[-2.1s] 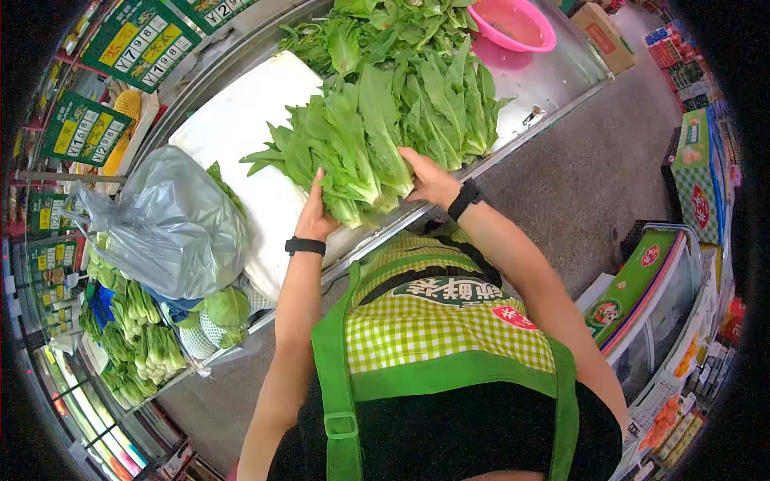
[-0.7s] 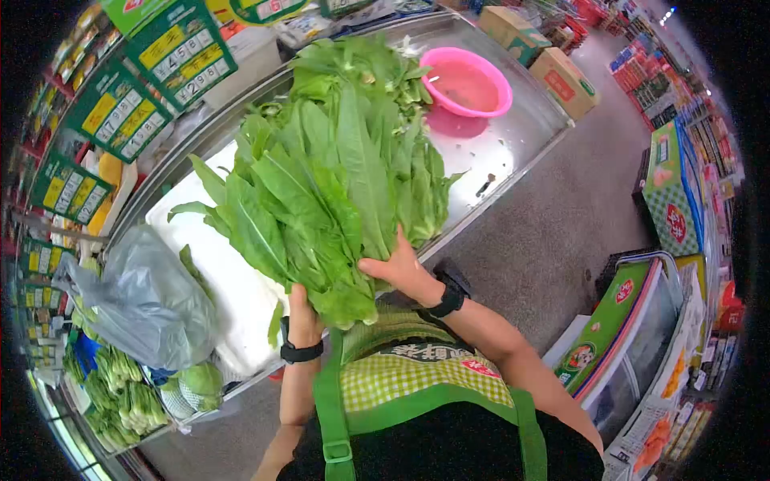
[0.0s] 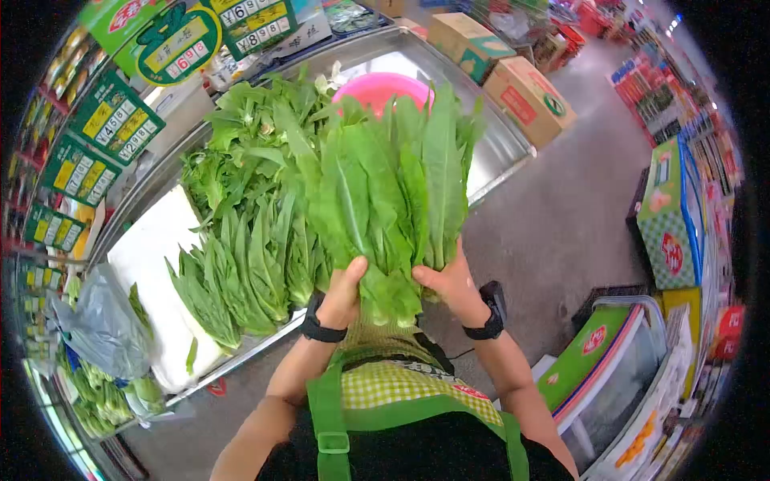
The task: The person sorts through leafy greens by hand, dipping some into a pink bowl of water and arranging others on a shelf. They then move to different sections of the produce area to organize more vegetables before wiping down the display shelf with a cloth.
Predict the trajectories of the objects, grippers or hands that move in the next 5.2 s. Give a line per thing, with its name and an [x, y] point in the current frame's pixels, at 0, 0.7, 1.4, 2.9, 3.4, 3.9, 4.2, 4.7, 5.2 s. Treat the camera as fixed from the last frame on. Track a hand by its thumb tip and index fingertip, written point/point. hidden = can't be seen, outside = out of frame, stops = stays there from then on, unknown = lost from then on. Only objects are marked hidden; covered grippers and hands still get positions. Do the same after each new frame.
large bunch of long-leaf lettuce: [387, 204] [403, 54] [411, 111] [379, 100] [378, 99] [391, 99] [433, 100] [428, 57] [369, 63]
left hand: [356, 254]/[379, 249] [384, 103]/[407, 94] [399, 103]/[414, 112] [415, 125]/[410, 122] [402, 123]/[399, 121] [388, 121]/[399, 107] [417, 97]/[438, 94] [422, 58]/[433, 64] [398, 85]/[383, 83]
right hand: [411, 271]/[440, 217] [414, 99]/[449, 54] [423, 108]/[413, 122] [371, 154]/[380, 138] [353, 155]/[363, 143] [390, 95]/[388, 90] [438, 81]/[428, 91] [453, 49]/[432, 47] [412, 79]/[395, 80]

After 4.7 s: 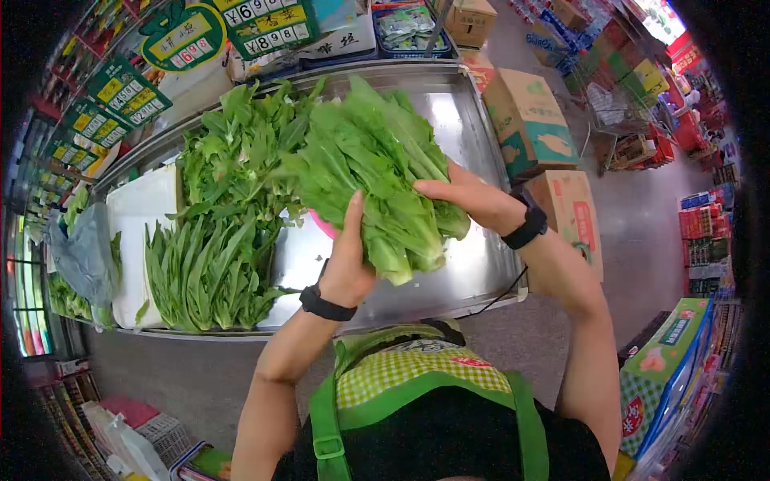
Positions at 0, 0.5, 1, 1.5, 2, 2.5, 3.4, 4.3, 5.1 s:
large bunch of long-leaf lettuce: [379, 180] [348, 131] [351, 150] [361, 156] [356, 149] [356, 181] [348, 214] [342, 235] [327, 234]
left hand: [351, 193]/[389, 189] [359, 182]/[350, 167] [370, 212]/[365, 202] [376, 214]/[361, 192] [354, 161]/[365, 156] [339, 184]/[383, 178] [312, 220]/[361, 215] [301, 238]/[349, 231] [299, 245]/[339, 238]
right hand: [419, 183]/[414, 153] [391, 173]/[381, 158] [397, 196]/[387, 184] [399, 206]/[386, 189] [386, 142]/[377, 150] [383, 156]/[378, 171] [357, 196]/[360, 195] [348, 204]/[348, 200] [351, 207]/[349, 207]

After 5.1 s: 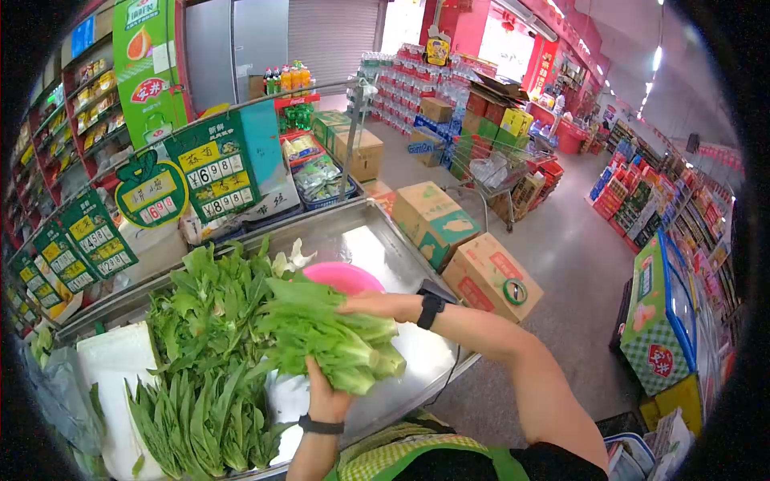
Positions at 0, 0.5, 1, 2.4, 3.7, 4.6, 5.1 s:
large bunch of long-leaf lettuce: [327, 337] [331, 337] [330, 337] [291, 362] [306, 361] [309, 362] [314, 358]
left hand: [309, 351]/[336, 338] [304, 355]/[334, 342] [302, 358]/[332, 344] [278, 371]/[307, 349] [290, 365]/[318, 347] [295, 365]/[321, 347] [297, 366]/[323, 349]
right hand: [341, 309]/[335, 316] [341, 313]/[337, 319] [339, 313]/[337, 314] [309, 326]/[308, 335] [319, 326]/[320, 334] [325, 326]/[324, 336] [340, 319]/[339, 325]

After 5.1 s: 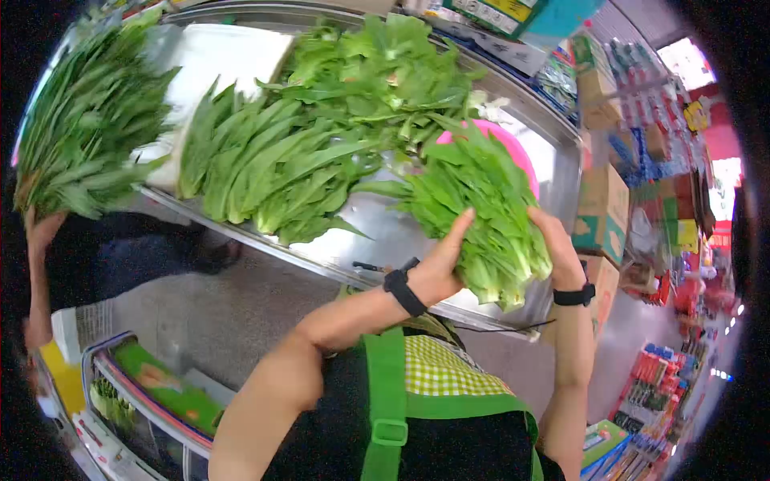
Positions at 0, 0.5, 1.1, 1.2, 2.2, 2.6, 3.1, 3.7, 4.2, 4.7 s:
large bunch of long-leaf lettuce: [479, 214] [475, 210] [479, 206] [480, 216] [480, 214] [485, 222] [481, 226] [513, 263] [528, 263] [472, 262]
left hand: [470, 209]/[499, 218] [476, 216]/[498, 219] [475, 206]/[504, 217] [469, 209]/[499, 216] [468, 209]/[493, 221] [473, 213]/[503, 226] [471, 220]/[497, 233] [505, 260]/[523, 270] [524, 270]/[538, 280] [468, 275]/[487, 271]
right hand: [535, 212]/[521, 212] [537, 212]/[520, 213] [535, 209]/[518, 210] [532, 213]/[517, 213] [532, 221]/[515, 222] [537, 228]/[523, 228] [533, 233]/[517, 234] [557, 275]/[542, 270] [571, 287]/[557, 282] [532, 275]/[516, 267]

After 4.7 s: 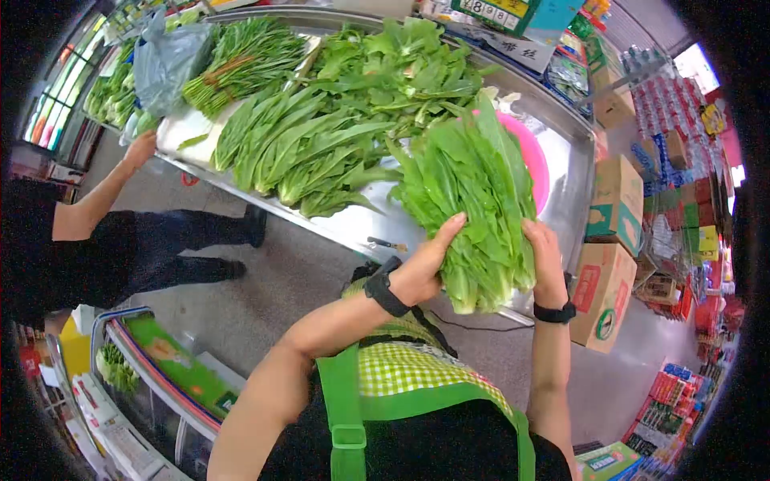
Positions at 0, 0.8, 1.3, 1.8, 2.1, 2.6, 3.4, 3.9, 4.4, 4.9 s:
large bunch of long-leaf lettuce: [467, 207] [85, 219] [56, 188] [41, 185] [38, 178] [38, 160] [39, 147] [53, 114] [75, 88] [86, 90]
left hand: [460, 214]/[483, 220] [153, 244]/[176, 229] [101, 234]/[108, 223] [72, 228]/[77, 220] [63, 205]/[69, 197] [54, 188]/[58, 182] [52, 166]/[56, 162] [62, 130]/[65, 128] [81, 99]/[86, 96] [95, 100]/[99, 99]
right hand: [527, 221]/[512, 216] [187, 226]/[198, 205] [100, 207]/[105, 183] [74, 198]/[78, 187] [66, 183]/[70, 173] [58, 170]/[62, 163] [55, 153]/[58, 147] [65, 124]/[70, 116] [87, 101]/[96, 94] [95, 105]/[102, 103]

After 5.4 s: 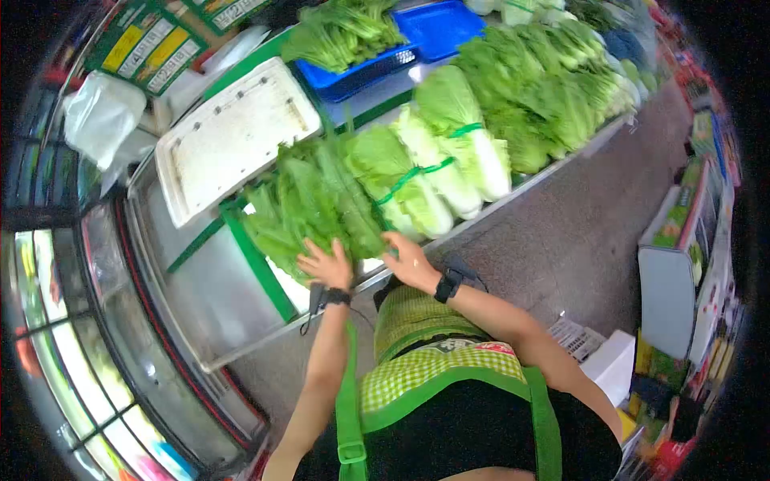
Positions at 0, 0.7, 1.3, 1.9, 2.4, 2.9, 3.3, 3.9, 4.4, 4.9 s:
large bunch of long-leaf lettuce: [313, 210] [551, 252] hidden hidden hidden hidden hidden hidden hidden hidden
small bunch of long-leaf lettuce: hidden hidden hidden hidden [644, 65] [644, 65] [644, 65] [643, 62] [653, 53] [654, 46]
left hand: [337, 242]/[305, 240] [594, 244]/[586, 222] [667, 189]/[666, 183] [690, 164]/[689, 164] [682, 123]/[679, 123] [666, 92]/[665, 93] [651, 90]/[649, 91] [656, 76]/[654, 80] [669, 74]/[664, 68] [671, 71]/[667, 65]
right hand: [386, 255]/[386, 235] [572, 271]/[568, 269] [659, 230]/[657, 227] [675, 212]/[673, 210] [684, 167]/[682, 166] [683, 149]/[682, 150] [675, 99]/[673, 97] [664, 84]/[662, 84] [669, 68]/[667, 68] [678, 54]/[677, 52]

